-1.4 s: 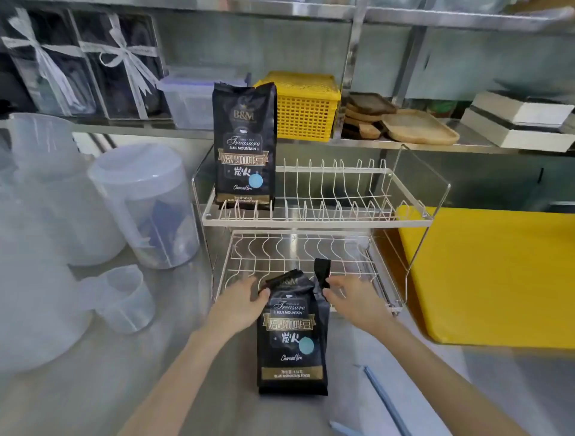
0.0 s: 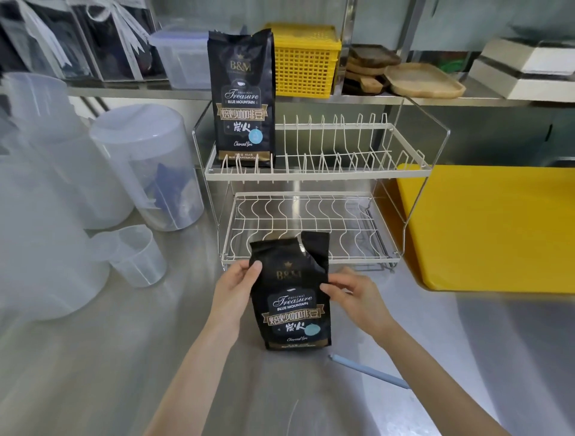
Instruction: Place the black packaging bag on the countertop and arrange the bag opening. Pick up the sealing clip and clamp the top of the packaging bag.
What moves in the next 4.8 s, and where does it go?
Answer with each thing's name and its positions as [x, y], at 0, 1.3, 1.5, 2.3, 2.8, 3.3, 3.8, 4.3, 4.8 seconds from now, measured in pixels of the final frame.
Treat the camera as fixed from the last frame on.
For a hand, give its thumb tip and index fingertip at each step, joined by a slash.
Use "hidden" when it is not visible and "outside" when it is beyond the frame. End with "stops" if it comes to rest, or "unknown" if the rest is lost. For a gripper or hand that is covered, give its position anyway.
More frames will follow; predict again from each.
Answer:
black coffee bag: [292, 297] [308, 324] [301, 324] [301, 325] [298, 329] [296, 345] stops
light blue sealing clip: [368, 370] [368, 370] [368, 370] [368, 370] [368, 370] [368, 370] [368, 370] [368, 370] [388, 390]
left hand: [262, 263]/[267, 268] [302, 301]/[296, 295] [293, 303]/[287, 299] [273, 301]/[272, 317] [271, 303]/[272, 296] [270, 312]/[269, 308] [270, 316]/[272, 312] stops
right hand: [321, 285]/[314, 281] [319, 267]/[310, 250] [324, 291]/[324, 257] [330, 306]/[330, 305] [329, 306]/[326, 299] [330, 310]/[326, 302] [342, 317]/[339, 297] [379, 375]/[378, 348] [386, 384]/[383, 373]

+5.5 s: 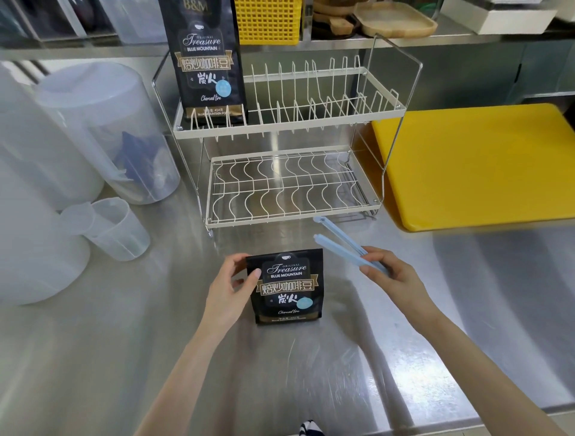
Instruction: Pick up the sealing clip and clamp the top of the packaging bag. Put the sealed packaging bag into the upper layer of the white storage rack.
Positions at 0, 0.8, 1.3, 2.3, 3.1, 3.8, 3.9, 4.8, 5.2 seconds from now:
light blue sealing clip: [348, 248] [249, 241] [230, 235] [235, 255] [246, 256] [265, 255] [266, 255] [272, 254] [273, 246]
left hand: [258, 272]/[254, 258] [259, 280]/[253, 264] [259, 277]/[254, 260] [250, 265]/[246, 262] [249, 263]/[240, 269] [259, 276]/[248, 261] [259, 278]/[247, 259] [260, 285]/[258, 291] [261, 279]/[262, 280]
right hand: [359, 268]/[357, 262] [305, 258]/[301, 241] [294, 259]/[288, 245] [252, 265]/[245, 250] [255, 262]/[249, 250] [320, 279]/[318, 264] [320, 281]/[316, 274] [320, 278]/[318, 277] [322, 271]/[318, 267]

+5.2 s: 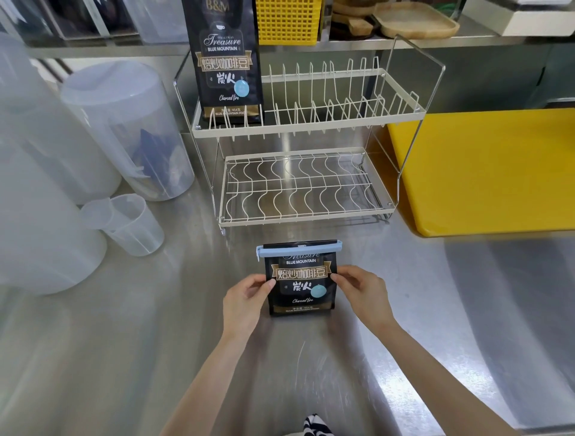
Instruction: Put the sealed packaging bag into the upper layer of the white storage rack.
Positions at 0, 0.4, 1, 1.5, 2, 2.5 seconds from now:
black coffee bag: [301, 280] [303, 242] [306, 150] [303, 73] [298, 45] [296, 74]
light blue sealing clip: [300, 250] [300, 210] [302, 101] [298, 14] outside [293, 35]
left hand: [274, 279]/[275, 280] [270, 242]/[270, 237] [261, 147]/[258, 138] [255, 69]/[246, 59] [259, 29]/[254, 24] [269, 60]/[263, 62]
right hand: [335, 274]/[331, 270] [340, 234]/[335, 226] [352, 135]/[347, 124] [352, 52]/[347, 43] [338, 24]/[334, 19] [326, 61]/[325, 59]

